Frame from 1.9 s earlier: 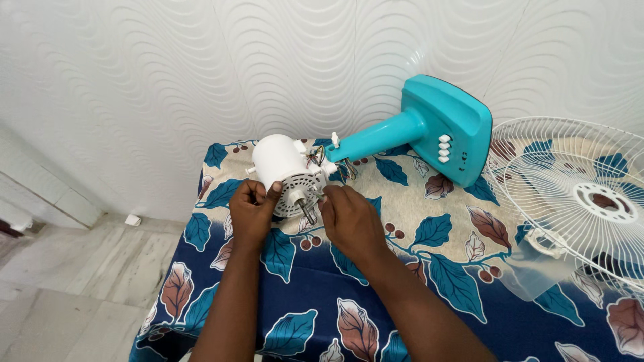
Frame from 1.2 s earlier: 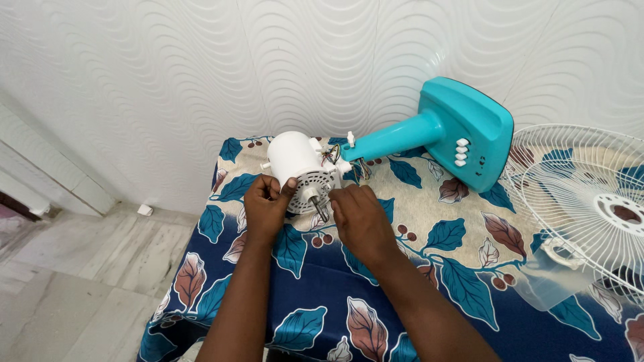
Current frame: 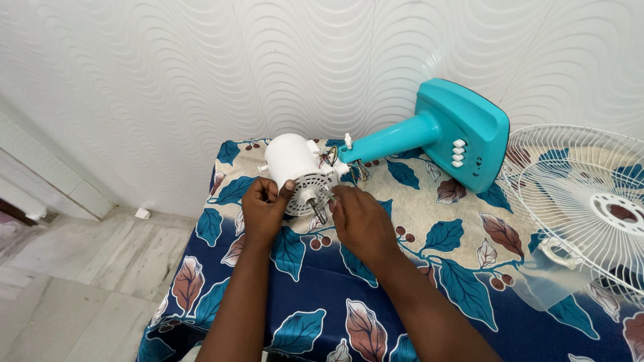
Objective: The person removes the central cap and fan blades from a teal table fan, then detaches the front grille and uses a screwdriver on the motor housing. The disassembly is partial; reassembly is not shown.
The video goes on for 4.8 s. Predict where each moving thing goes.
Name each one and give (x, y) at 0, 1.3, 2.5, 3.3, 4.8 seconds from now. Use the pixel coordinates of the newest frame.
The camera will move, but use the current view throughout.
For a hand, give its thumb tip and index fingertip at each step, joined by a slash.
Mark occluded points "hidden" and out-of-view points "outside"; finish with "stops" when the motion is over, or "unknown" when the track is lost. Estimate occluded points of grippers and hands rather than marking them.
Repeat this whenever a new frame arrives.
green-handled screwdriver: (333, 198) (339, 210) (338, 226) (336, 222) (342, 222)
right hand: (335, 203)/(335, 188) (334, 206)/(335, 200) (331, 207)/(326, 211) stops

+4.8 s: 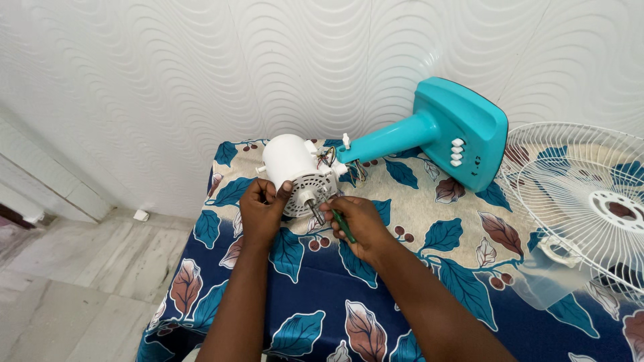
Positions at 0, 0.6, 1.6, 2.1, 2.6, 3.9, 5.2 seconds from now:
green-handled screwdriver: (340, 221) (339, 221) (340, 215) (339, 208) stops
right hand: (330, 202)/(324, 209) (328, 203)/(323, 208) (320, 191)/(325, 197) stops

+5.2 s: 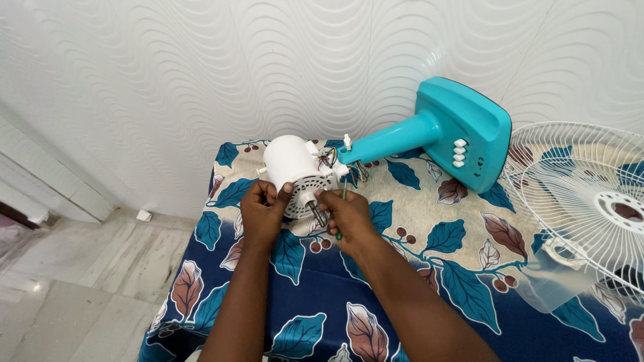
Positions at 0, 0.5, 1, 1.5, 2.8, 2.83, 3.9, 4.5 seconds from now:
green-handled screwdriver: (341, 209) (342, 209) (343, 209) (345, 201) (323, 222) (323, 222) (325, 208) (323, 212)
right hand: (318, 194)/(323, 198) (318, 195)/(321, 199) (321, 196)/(323, 199) (324, 213)/(327, 211) (315, 202)/(316, 195) (316, 200)/(315, 194) (312, 207)/(318, 197) (312, 209)/(321, 205)

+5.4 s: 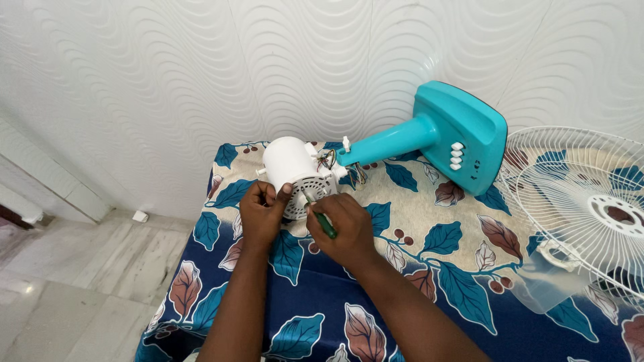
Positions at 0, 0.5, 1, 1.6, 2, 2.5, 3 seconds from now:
right hand: (308, 212)/(314, 210) (312, 220)/(305, 213) (308, 205)/(325, 212) (305, 215)/(310, 209) (305, 214)/(312, 210) (309, 213)/(315, 210) (305, 217)/(302, 203)

